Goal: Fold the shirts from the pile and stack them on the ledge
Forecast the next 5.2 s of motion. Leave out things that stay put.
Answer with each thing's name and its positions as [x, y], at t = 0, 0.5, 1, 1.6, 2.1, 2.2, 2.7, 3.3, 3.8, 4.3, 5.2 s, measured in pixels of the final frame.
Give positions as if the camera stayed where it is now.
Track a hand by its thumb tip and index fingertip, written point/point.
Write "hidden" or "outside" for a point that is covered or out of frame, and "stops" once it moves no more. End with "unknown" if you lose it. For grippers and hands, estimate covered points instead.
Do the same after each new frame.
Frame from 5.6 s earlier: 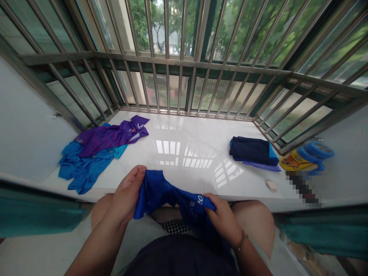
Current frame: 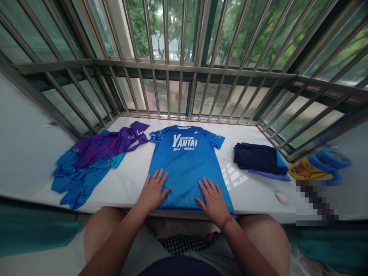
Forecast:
blue Yantai Marathon T-shirt: [185, 167] [184, 173] [182, 182] [182, 178] [181, 179] [182, 179] [180, 178] [180, 178] [180, 178] [179, 178] [177, 177]
left hand: [168, 187]/[167, 173] [164, 208]/[164, 189] [161, 197]/[160, 195] [145, 165]/[143, 160] [152, 167]/[146, 161] [164, 166]/[161, 158] unknown
right hand: [196, 197]/[199, 181] [209, 212]/[201, 204] [202, 214]/[199, 208] [201, 188]/[202, 176] [201, 188]/[202, 176] [201, 188]/[202, 176] [222, 166]/[222, 161] [227, 156]/[229, 156] [222, 151]/[223, 149] [213, 159]/[211, 158] [216, 177]/[214, 177]

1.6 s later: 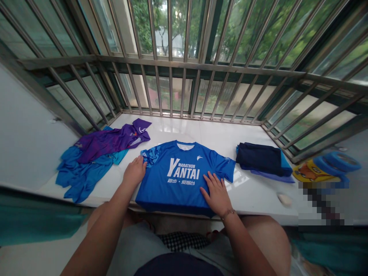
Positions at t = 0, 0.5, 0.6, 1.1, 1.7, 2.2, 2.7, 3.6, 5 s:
left hand: [146, 163]/[144, 157] [153, 164]/[147, 159] [166, 163]/[162, 155] unknown
right hand: [202, 187]/[203, 175] [202, 187]/[203, 175] [202, 187]/[203, 175] [224, 166]/[224, 160] [229, 155]/[232, 156] [225, 150]/[226, 148] [215, 158]/[213, 157] [217, 176]/[215, 176] [218, 176]/[216, 176]

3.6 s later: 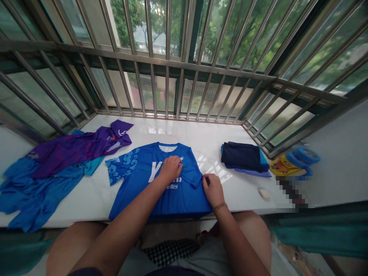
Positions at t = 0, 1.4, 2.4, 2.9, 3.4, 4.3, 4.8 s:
left hand: [182, 165]/[182, 164] [193, 164]/[193, 158] [195, 150]/[195, 149] [199, 162]/[198, 154] [197, 179]/[197, 172] [116, 169]/[104, 173] [142, 179]/[143, 171]

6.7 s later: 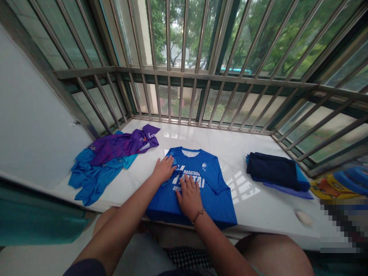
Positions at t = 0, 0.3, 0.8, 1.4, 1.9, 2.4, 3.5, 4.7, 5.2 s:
blue Yantai Marathon T-shirt: [190, 186] [189, 184] [187, 185] [187, 185] [188, 185] [189, 185] [187, 184] [190, 195] [190, 196]
left hand: [175, 166]/[175, 159] [170, 157]/[169, 152] [168, 150]/[167, 151] [169, 162]/[167, 155] [180, 171]/[181, 160] [182, 172]/[183, 163] [167, 151]/[163, 151] [160, 182]/[157, 177] [160, 175]/[156, 170]
right hand: [177, 190]/[179, 178] [176, 190]/[180, 178] [176, 190]/[180, 178] [176, 191]/[180, 178] [176, 190]/[180, 178] [192, 180]/[195, 168] [216, 155]/[216, 158] [225, 191]/[226, 189] [229, 181]/[228, 180]

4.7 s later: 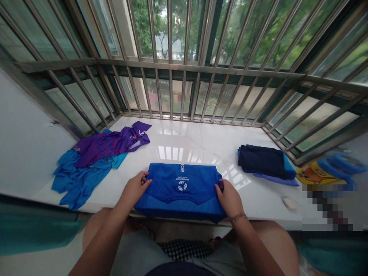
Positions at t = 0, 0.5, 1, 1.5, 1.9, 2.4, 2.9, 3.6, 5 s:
blue Yantai Marathon T-shirt: [182, 190] [182, 192] [184, 188] [186, 181] [187, 191] [186, 192] [185, 192] [184, 192] [177, 193]
left hand: [151, 180]/[149, 175] [151, 173]/[147, 168] [159, 164]/[152, 161] [153, 152]/[151, 150] [145, 202]/[149, 198] [140, 200]/[143, 191] [147, 201]/[143, 205] [145, 195]/[141, 199] [135, 196]/[128, 203]
right hand: [217, 184]/[218, 182] [220, 174]/[220, 173] [213, 162]/[212, 161] [227, 154]/[223, 152] [228, 207]/[221, 202] [234, 209]/[228, 201] [227, 209]/[224, 204] [226, 197]/[227, 201] [223, 198]/[226, 206]

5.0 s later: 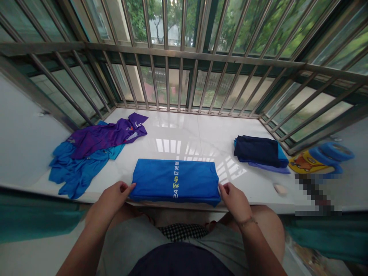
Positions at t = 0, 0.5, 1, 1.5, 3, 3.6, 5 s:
blue Yantai Marathon T-shirt: [175, 182] [177, 183] [176, 189] [175, 179] [199, 168] [195, 167] [185, 165]
left hand: [134, 185]/[127, 192] [142, 203]/[143, 200] unknown
right hand: [219, 186]/[221, 193] [212, 203]/[212, 208] [220, 198]/[222, 193] [213, 180]/[216, 175] [234, 172]/[237, 175] [211, 156]/[209, 154] [173, 149]/[174, 149]

